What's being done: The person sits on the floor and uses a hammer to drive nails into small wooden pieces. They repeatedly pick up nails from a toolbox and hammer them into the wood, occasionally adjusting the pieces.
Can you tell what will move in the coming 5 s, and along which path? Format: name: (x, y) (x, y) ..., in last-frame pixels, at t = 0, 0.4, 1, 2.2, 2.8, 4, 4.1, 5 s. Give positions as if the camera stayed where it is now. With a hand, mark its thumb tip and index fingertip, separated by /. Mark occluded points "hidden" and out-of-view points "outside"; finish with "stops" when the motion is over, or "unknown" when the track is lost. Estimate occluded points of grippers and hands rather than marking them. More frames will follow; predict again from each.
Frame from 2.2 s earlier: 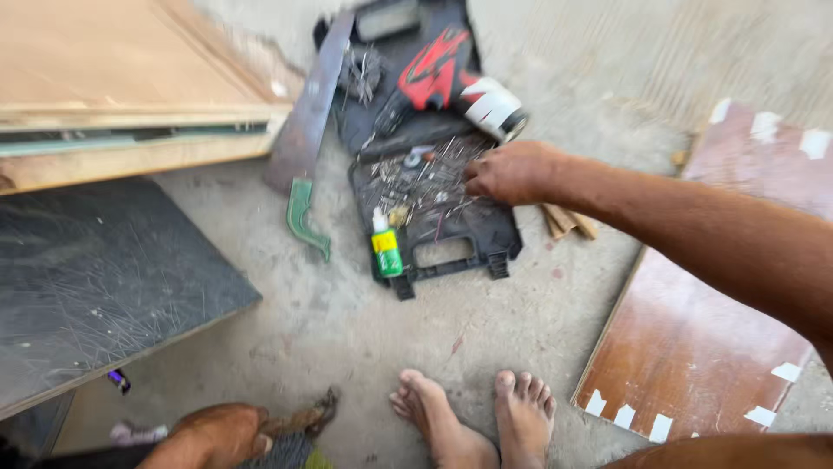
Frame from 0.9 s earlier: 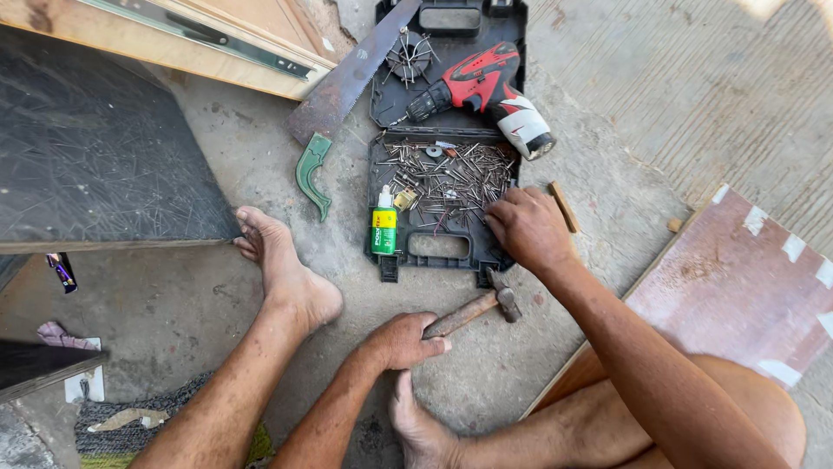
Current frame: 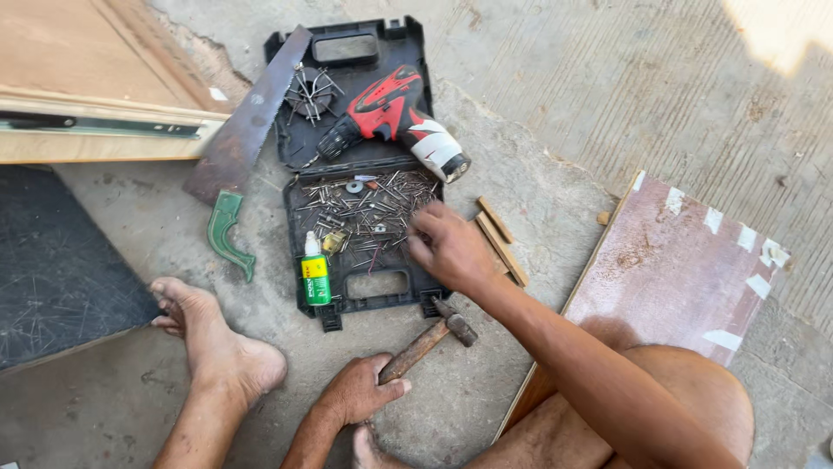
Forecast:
short wooden-handled hammer: (416, 349) (410, 341) (412, 351) (459, 269) (451, 276) (509, 329) (509, 329) (487, 332)
small short wooden piece: (495, 220) (495, 220) (495, 220) (498, 197) (498, 211) (519, 205) (517, 208) (495, 200)
left hand: (409, 386)/(393, 372) (402, 379)/(387, 373) (412, 386)/(391, 391) (475, 327)/(452, 297) (468, 334)/(449, 308) (508, 209)/(513, 200) (507, 217)/(512, 201) (479, 387)/(456, 348)
right hand: (417, 240)/(420, 234) (503, 237)/(505, 239) (516, 199)/(517, 192) (499, 200)/(501, 183) (508, 198)/(505, 193) (537, 167)/(539, 160) (535, 172)/(539, 162) (500, 201)/(500, 196)

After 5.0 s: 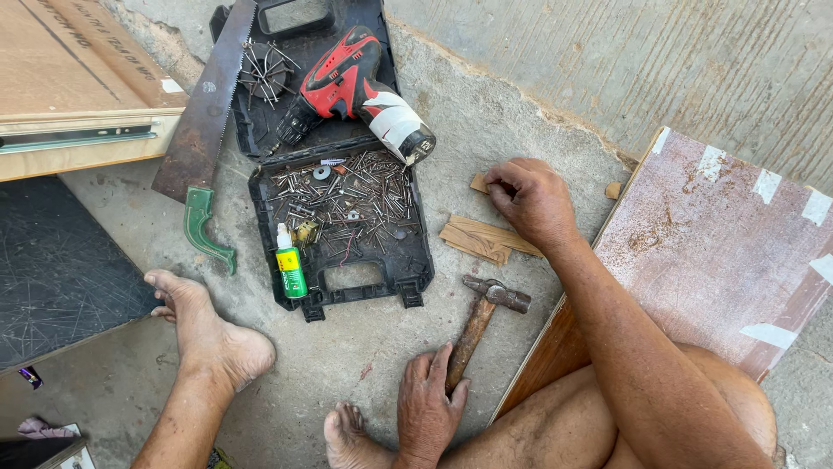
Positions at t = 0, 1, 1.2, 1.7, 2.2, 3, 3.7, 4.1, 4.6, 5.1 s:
short wooden-handled hammer: (471, 334) (470, 238) (476, 235) (481, 231) (464, 231) (423, 252) (451, 294) (456, 289) stops
small short wooden piece: (487, 185) (484, 186) (485, 186) (488, 188) (490, 189) (495, 209) stops
left hand: (466, 386)/(444, 343) (475, 293)/(460, 267) (479, 293)/(463, 269) (476, 297)/(459, 267) (463, 290)/(449, 263) (430, 321)/(422, 287) (452, 341)/(438, 315) (455, 336)/(445, 316) stops
right hand: (491, 187)/(491, 181) (493, 192)/(494, 163) (493, 193)/(495, 164) (492, 195)/(496, 155) (491, 209)/(498, 169) (507, 203)/(520, 174) (536, 195)/(540, 191) (518, 197)/(523, 197) (492, 191)/(488, 168) (493, 196)/(490, 188)

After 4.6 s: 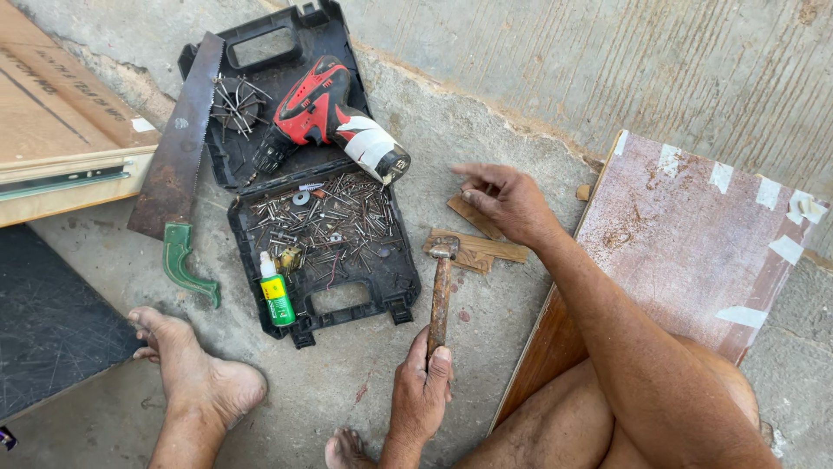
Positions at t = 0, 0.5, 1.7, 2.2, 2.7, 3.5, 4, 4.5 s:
short wooden-handled hammer: (441, 297) (442, 294) (437, 288) (446, 252) (429, 255) (433, 283) (436, 259) (440, 270)
left hand: (444, 342)/(435, 323) (445, 342)/(437, 322) (442, 336)/(431, 314) (451, 307)/(439, 279) (437, 302)/(430, 276) (443, 325)/(428, 281) (444, 309)/(435, 287) (450, 324)/(440, 291)
right hand: (467, 195)/(460, 173) (468, 200)/(464, 193) (462, 207)/(456, 182) (463, 211)/(461, 160) (463, 222)/(463, 163) (467, 226)/(481, 219) stops

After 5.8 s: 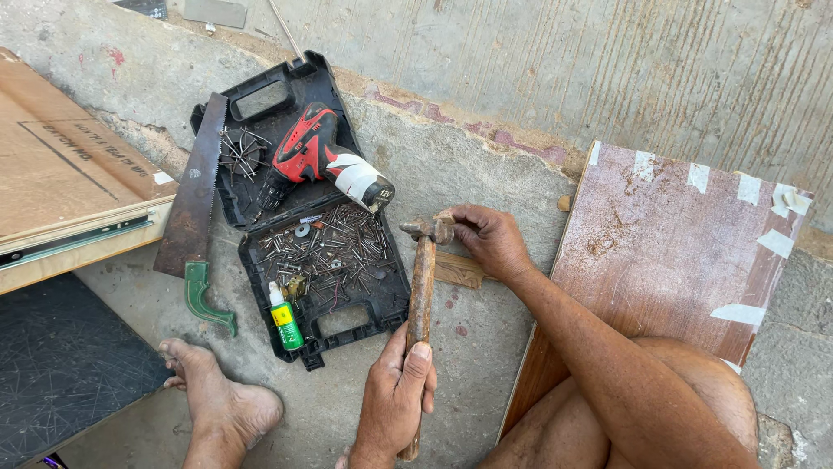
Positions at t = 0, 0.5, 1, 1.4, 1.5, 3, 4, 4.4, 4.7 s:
short wooden-handled hammer: (422, 293) (406, 300) (414, 302) (423, 299) (416, 298) (442, 256) (443, 286) (441, 369) (452, 367)
small short wooden piece: (449, 218) (441, 218) (445, 218) (441, 219) (441, 218) (462, 217) (455, 218) (446, 231) (423, 250)
left hand: (422, 341)/(427, 325) (415, 344)/(417, 315) (420, 351)/(417, 316) (430, 349)/(421, 319) (425, 345)/(419, 316) (451, 304)/(438, 278) (449, 343)/(446, 315) (458, 412)/(451, 387) (462, 417)/(452, 389)
right hand: (453, 230)/(446, 216) (449, 230)/(445, 216) (451, 229)/(444, 217) (448, 230)/(446, 217) (448, 230)/(446, 217) (456, 234)/(473, 224) (457, 233)/(475, 229) (451, 238)/(468, 224) (406, 284)/(409, 275)

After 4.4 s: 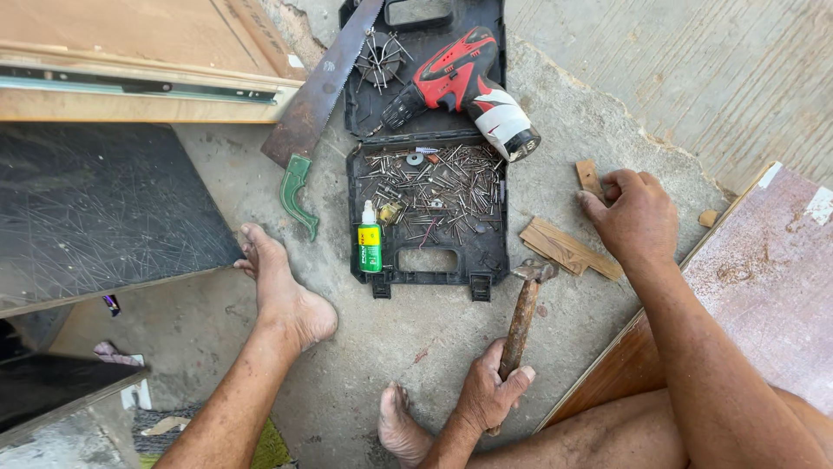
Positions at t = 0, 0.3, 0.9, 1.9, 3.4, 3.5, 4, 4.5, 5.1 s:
short wooden-handled hammer: (519, 326) (530, 327) (534, 335) (532, 336) (519, 321) (519, 318) (362, 309) (128, 291) (128, 291)
small short wooden piece: (591, 185) (568, 194) stops
left hand: (534, 369)/(521, 347) (533, 376)/(520, 348) (535, 381)/(525, 351) (534, 377)/(526, 346) (526, 366)/(519, 338) (526, 368)/(519, 341) (182, 232)/(214, 204) outside unknown
right hand: (582, 196)/(605, 188) (531, 226)/(537, 219) (466, 208)/(468, 205) (464, 195)/(465, 191) (591, 223)/(593, 226) (622, 201)/(617, 210) (456, 326)/(429, 298) (331, 181)/(320, 184) (326, 168)/(316, 171)

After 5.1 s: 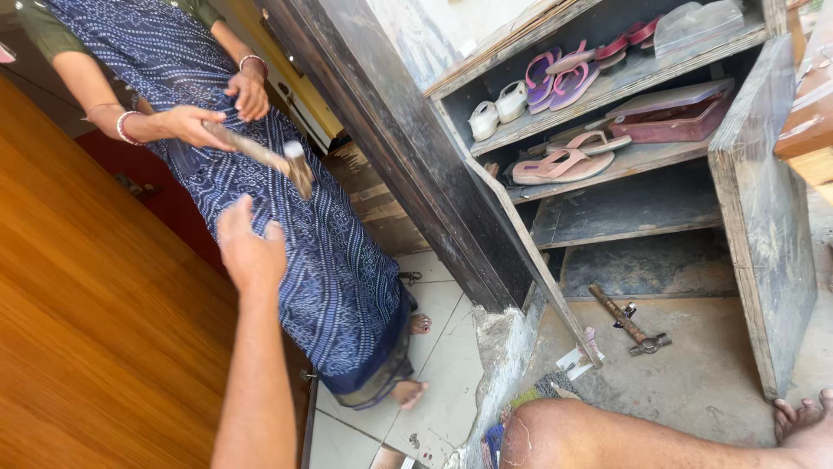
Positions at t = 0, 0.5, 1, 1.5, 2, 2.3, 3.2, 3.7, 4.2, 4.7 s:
long dark-handled ball-peen hammer: (258, 152) (478, 336) outside outside outside outside outside outside outside outside
left hand: (278, 226)/(256, 205) (640, 319)/(618, 277) (706, 341)/(659, 352) outside outside outside outside outside outside outside
right hand: outside/(802, 369) outside outside outside outside outside outside outside outside outside

